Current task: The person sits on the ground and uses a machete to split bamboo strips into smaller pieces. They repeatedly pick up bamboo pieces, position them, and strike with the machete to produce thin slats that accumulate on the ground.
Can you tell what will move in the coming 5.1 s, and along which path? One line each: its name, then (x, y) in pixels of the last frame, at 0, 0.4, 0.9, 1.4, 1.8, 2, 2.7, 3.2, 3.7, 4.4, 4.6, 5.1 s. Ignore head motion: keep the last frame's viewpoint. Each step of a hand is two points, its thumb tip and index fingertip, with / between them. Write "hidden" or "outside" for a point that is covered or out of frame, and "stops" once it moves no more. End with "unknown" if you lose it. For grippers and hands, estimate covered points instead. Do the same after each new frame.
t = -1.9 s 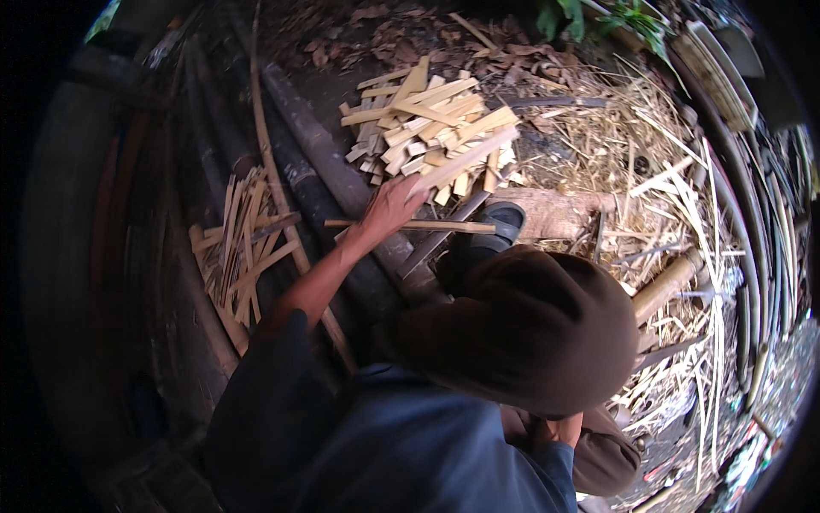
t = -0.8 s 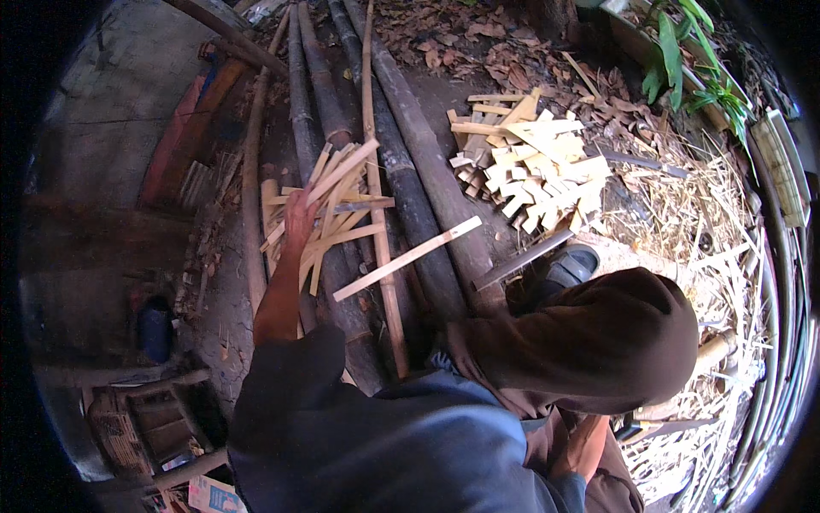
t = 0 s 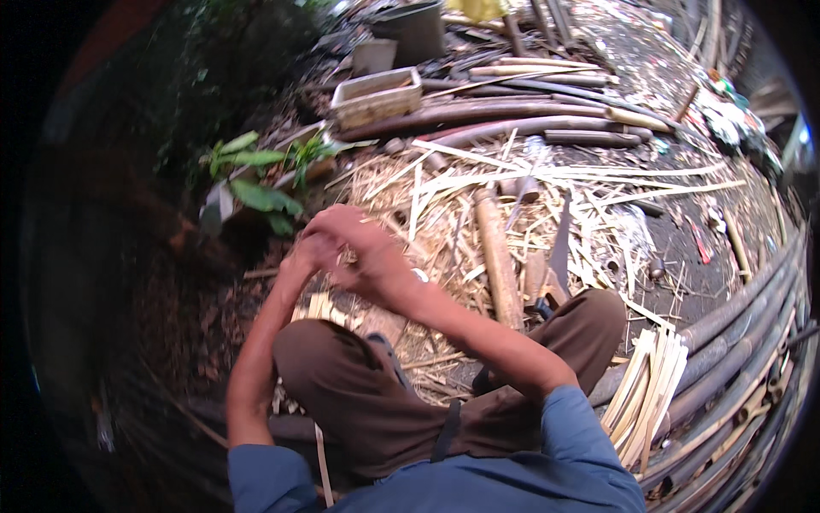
machete with black handle: hidden hidden hidden hidden hidden hidden (446, 305) (446, 305) (446, 305) (443, 305) (430, 309) (433, 303)
bamboo strip with dark outer skin: (365, 390) (365, 390) (365, 390) (365, 390) (365, 390) (365, 390) (365, 390) (365, 390) (365, 390) (378, 365) (385, 361) (344, 322)
left hand: (350, 225)/(355, 218) (480, 178)/(478, 176) (507, 208)/(505, 209) (525, 189)/(522, 192) (501, 207)/(502, 210) (483, 196)/(483, 198) (434, 192)/(435, 192) (434, 173)/(437, 172) (329, 300)/(324, 313) (376, 402)/(380, 402) (382, 375)/(388, 371) (288, 344)/(306, 334)
right hand: (323, 259)/(316, 244) (277, 287)/(284, 264) (342, 277)/(359, 254) (368, 298)/(361, 271) (357, 264)/(353, 252) (341, 270)/(346, 256) (330, 241)/(342, 230) (318, 240)/(330, 232) (480, 315)/(485, 312) (464, 331)/(474, 325) (462, 331)/(473, 327) (448, 338)/(458, 335)

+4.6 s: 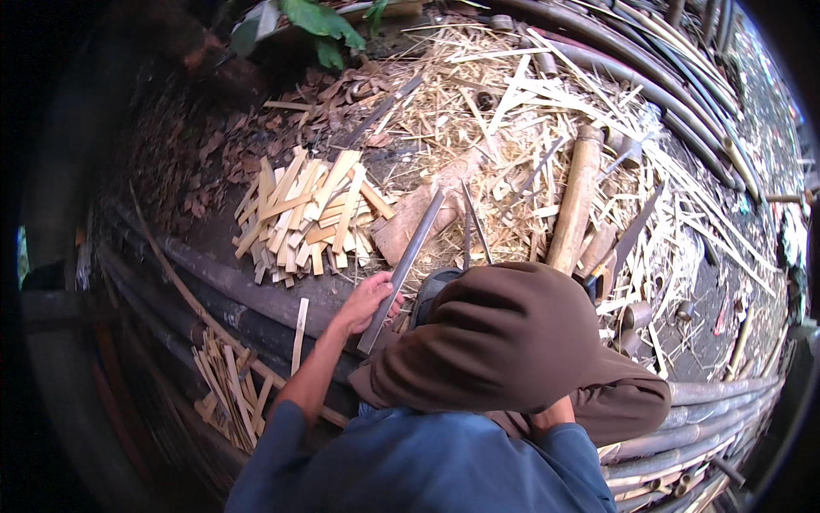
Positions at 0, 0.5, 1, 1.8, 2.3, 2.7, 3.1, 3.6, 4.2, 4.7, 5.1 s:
machete with black handle: (477, 228) (487, 227) (446, 221) (493, 202) (547, 142) (565, 151) (564, 167) (552, 161) (547, 125) (459, 137) (467, 194)
bamboo strip with dark outer skin: (401, 269) (371, 210) (366, 181) (425, 140) (463, 149) (507, 183) (509, 187) (511, 187) (499, 180) (465, 175) (437, 166)
left hand: (392, 285)/(400, 280) (290, 227)/(316, 213) (315, 174)/(328, 172) (406, 112)/(409, 97) (465, 137)/(460, 131) (505, 194)/(503, 178) (505, 199)/(509, 180) (503, 199)/(512, 177) (494, 189)/(494, 173) (440, 162)/(435, 174) (365, 132)/(375, 147)
right hand: (493, 259)/(504, 258) (478, 263)/(487, 260) (460, 260)/(470, 261) (488, 242)/(490, 246) (511, 225)/(531, 187) (544, 201)/(517, 243) (542, 207)/(517, 246) (531, 214)/(510, 190) (518, 207)/(517, 170) (458, 211)/(491, 175) (448, 238)/(466, 226)

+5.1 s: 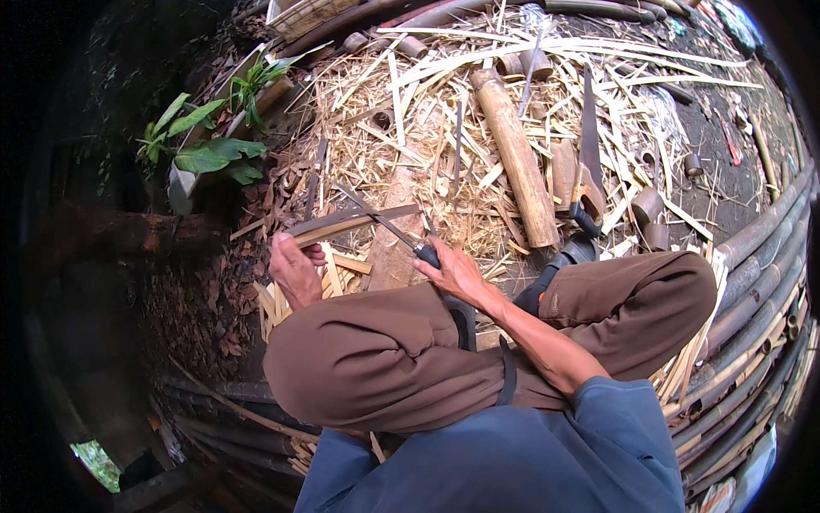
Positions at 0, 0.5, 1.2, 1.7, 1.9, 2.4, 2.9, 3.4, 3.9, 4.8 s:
machete with black handle: (388, 226) (378, 244) (351, 250) (396, 248) (406, 242) (437, 242) (439, 230) (383, 253) (430, 227) (430, 231)
bamboo strip with dark outer skin: (350, 222) (353, 231) (351, 232) (341, 238) (340, 239) (347, 239) (350, 215) (342, 218) stops
left hand: (280, 237)/(299, 240) (279, 250)/(297, 245) (277, 255)/(297, 251) (267, 257)/(287, 252) (265, 257)/(284, 253) (271, 257)/(285, 248) (271, 217)/(294, 210) (257, 217)/(284, 222) (254, 227)/(286, 233) (298, 201)/(309, 207)
right hand: (413, 264)/(425, 241) (387, 267)/(397, 260) (390, 262)/(399, 255) (426, 264)/(434, 260) (427, 269)/(437, 267) (454, 264)/(468, 265) (454, 260)/(462, 260) (396, 278)/(404, 268) (438, 254)/(448, 256) (445, 257)/(456, 258)

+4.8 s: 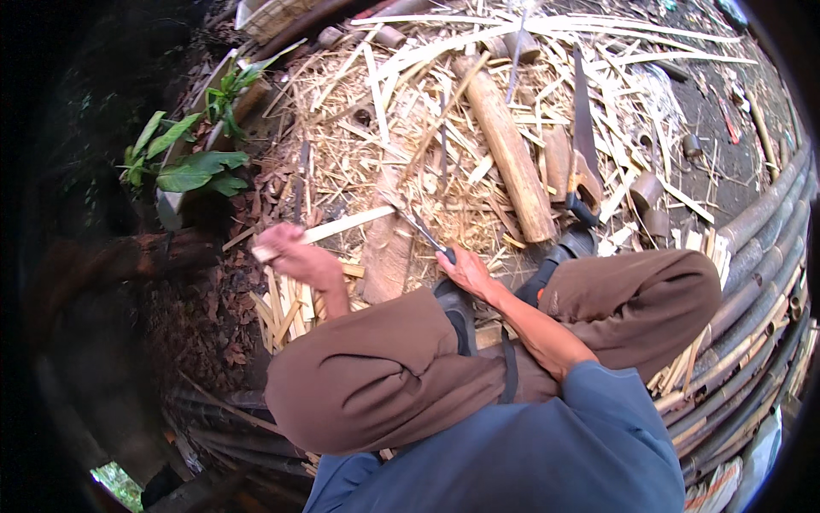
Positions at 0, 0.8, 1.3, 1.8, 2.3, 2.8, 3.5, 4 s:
machete with black handle: (420, 230) (362, 227) (360, 248) (360, 256) (382, 91) (382, 178) (396, 169) (383, 177)
bamboo strip with dark outer skin: (327, 231) (329, 211) (343, 247) (343, 249) (315, 247) (264, 278) (331, 216) (373, 206)
left hand: (279, 221)/(292, 224) (343, 243)/(341, 234) (359, 287)/(353, 259) (355, 282)/(356, 258) (334, 274)/(329, 254) (303, 279)/(291, 256) (312, 204)/(328, 184) (343, 203)/(375, 201)
right hand: (438, 256)/(449, 255) (417, 245)/(418, 229) (428, 199)/(429, 190) (433, 212)/(437, 204) (416, 156)/(421, 142) (398, 219)/(408, 216) (444, 243)/(448, 214) (434, 261)/(432, 218)

